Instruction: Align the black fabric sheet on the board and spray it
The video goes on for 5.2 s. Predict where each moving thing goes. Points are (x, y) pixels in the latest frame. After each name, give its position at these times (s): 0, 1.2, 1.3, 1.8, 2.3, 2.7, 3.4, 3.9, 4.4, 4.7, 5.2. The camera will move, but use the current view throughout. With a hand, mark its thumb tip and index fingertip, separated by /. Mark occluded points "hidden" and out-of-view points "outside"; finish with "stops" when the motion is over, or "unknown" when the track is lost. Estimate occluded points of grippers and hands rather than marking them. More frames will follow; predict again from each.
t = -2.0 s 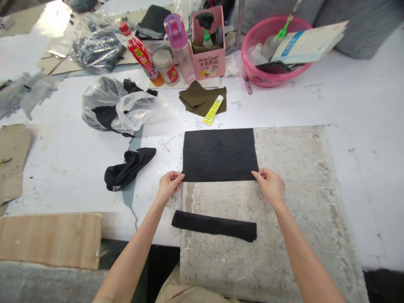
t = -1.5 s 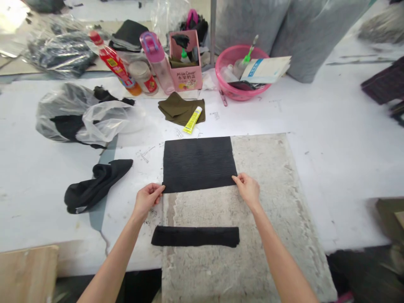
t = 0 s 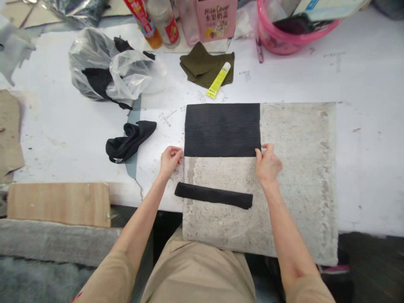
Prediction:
black fabric strip: hidden (207, 192) (207, 191) (210, 191) (220, 158) (220, 154) stops
left hand: (183, 151)/(180, 151) (186, 194)/(185, 194) (185, 194)/(184, 195) (183, 183)/(178, 185) (187, 156)/(182, 161) (188, 152)/(184, 156) stops
right hand: (259, 148)/(262, 148) (210, 196)/(213, 196) (211, 197)/(214, 198) (231, 192)/(235, 196) (256, 155)/(258, 161) (258, 151)/(258, 159) stops

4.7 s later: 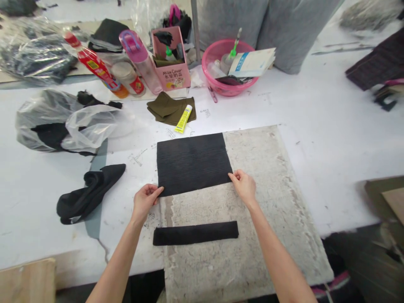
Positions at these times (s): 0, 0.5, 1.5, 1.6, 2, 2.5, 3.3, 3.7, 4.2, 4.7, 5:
black fabric strip: hidden hidden hidden hidden (194, 231) (193, 225) (196, 187) (197, 186) stops
left hand: (163, 187)/(158, 190) (162, 188)/(158, 191) (168, 239)/(165, 228) (168, 243)/(166, 230) (165, 245)/(165, 242) (160, 230)/(157, 233) (163, 191)/(159, 196) (162, 191)/(158, 195) (164, 189)/(159, 194) stops
right hand: (230, 173)/(232, 179) (231, 172)/(233, 179) (201, 233)/(200, 225) (198, 238)/(195, 229) (199, 243)/(201, 243) (225, 217)/(230, 220) (230, 175)/(232, 182) (231, 174)/(232, 181) stops

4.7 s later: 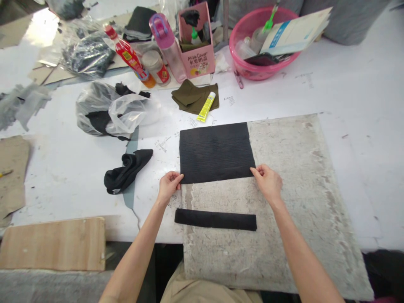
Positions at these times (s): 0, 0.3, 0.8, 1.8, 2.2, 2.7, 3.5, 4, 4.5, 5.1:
black fabric strip: hidden hidden hidden (213, 219) (211, 223) (214, 195) (217, 178) stops
left hand: (184, 174)/(180, 178) (184, 174)/(180, 177) (179, 180)/(176, 180) (194, 224)/(194, 216) (204, 226)/(203, 221) (185, 198)/(182, 199) (185, 178)/(179, 185) (185, 177)/(180, 183) stops
right hand: (252, 166)/(256, 174) (253, 166)/(256, 172) (246, 182)/(246, 179) (218, 225)/(217, 222) (220, 229)/(220, 229) (247, 190)/(258, 197) (252, 170)/(254, 178) stops

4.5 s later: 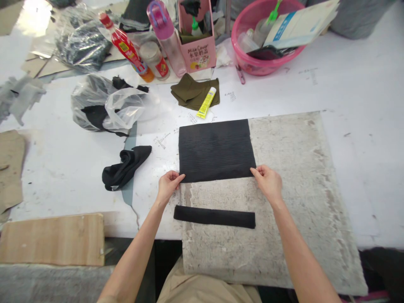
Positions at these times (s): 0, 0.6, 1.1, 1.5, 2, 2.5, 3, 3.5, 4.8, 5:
black fabric strip: hidden hidden hidden hidden (210, 215) (209, 214) (212, 215) (211, 209) (217, 176) (217, 176)
left hand: (185, 175)/(179, 179) (184, 175)/(179, 179) (181, 192)/(179, 191) (186, 218)/(184, 213) (185, 219)/(183, 220) (188, 220)/(189, 215) (198, 226)/(199, 223) (186, 206)/(181, 209) (185, 178)/(180, 183) (185, 178)/(180, 183)
right hand: (252, 168)/(255, 175) (253, 168)/(255, 174) (244, 179)/(246, 175) (214, 223)/(213, 219) (215, 223)/(214, 219) (211, 222)/(210, 218) (216, 226)/(210, 226) (233, 211)/(237, 214) (251, 167)/(256, 176) (250, 166)/(256, 176)

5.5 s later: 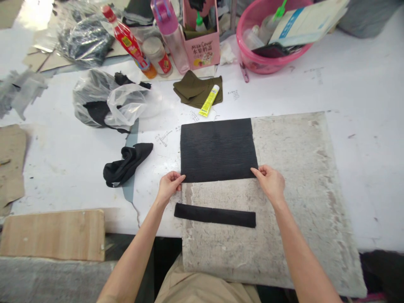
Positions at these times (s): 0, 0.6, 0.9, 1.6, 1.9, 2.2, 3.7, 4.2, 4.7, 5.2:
black fabric strip: hidden hidden hidden (211, 214) (212, 216) (212, 203) (220, 177) stops
left hand: (186, 175)/(181, 179) (180, 179)/(177, 179) (189, 214)/(188, 207) (189, 220)/(192, 209) (199, 227)/(198, 226) (183, 202)/(179, 204) (186, 178)/(179, 185) (186, 177)/(180, 182) (180, 180)/(177, 179) (190, 219)/(193, 208)
right hand: (252, 166)/(257, 175) (256, 177)/(256, 173) (217, 219)/(215, 215) (217, 225)/(214, 226) (218, 229)/(221, 229) (242, 206)/(247, 209) (257, 170)/(257, 178) (257, 170)/(257, 177) (258, 173)/(260, 170) (220, 219)/(218, 212)

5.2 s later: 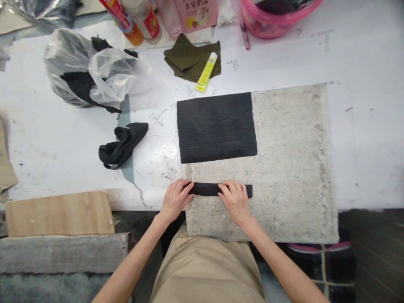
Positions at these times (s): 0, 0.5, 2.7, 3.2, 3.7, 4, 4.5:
stack of black fabric strips: (213, 189) (213, 189) hidden hidden (187, 199) stops

